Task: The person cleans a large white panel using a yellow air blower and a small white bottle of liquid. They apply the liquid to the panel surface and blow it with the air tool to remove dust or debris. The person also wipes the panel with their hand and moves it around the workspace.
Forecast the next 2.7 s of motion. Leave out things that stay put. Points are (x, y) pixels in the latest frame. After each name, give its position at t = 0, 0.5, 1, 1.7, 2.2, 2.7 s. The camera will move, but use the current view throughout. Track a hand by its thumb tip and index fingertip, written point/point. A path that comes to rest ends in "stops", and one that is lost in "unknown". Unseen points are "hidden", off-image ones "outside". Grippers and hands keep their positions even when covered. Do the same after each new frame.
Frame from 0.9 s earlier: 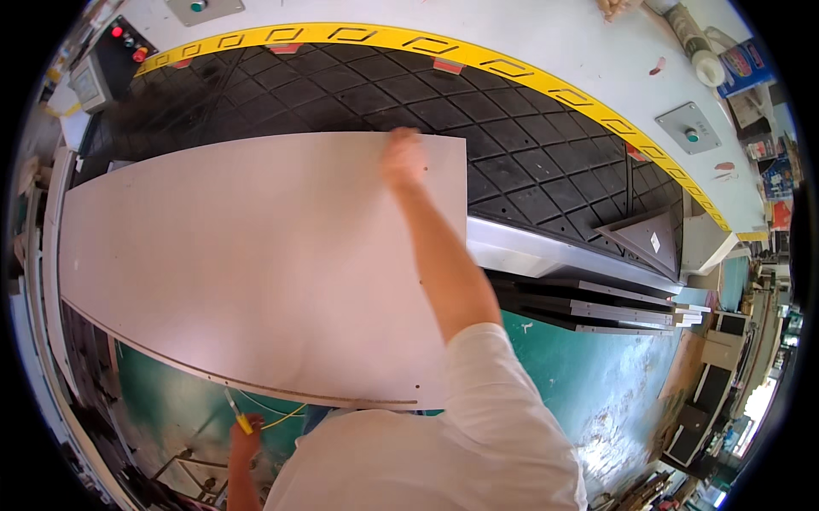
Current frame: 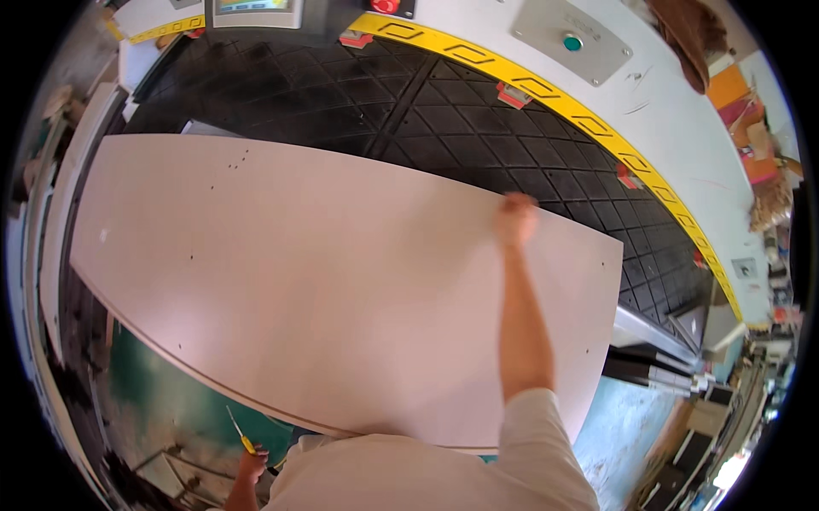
yellow air blower gun: (247, 443) (166, 406) (220, 329) (114, 280) (89, 305) (70, 289)
small dark flat scraper: hidden (394, 151) (610, 258) (263, 139) (113, 228) (93, 235)
left hand: (262, 452)/(257, 440) (178, 411)/(171, 399) (222, 337)/(214, 341) (117, 280)/(120, 298) (88, 309)/(93, 325) (70, 292)/(74, 308)
right hand: (513, 200)/(513, 200) (402, 158)/(407, 153) (607, 246)/(607, 262) (262, 136)/(264, 135) (110, 222)/(112, 221) (91, 231)/(94, 232)

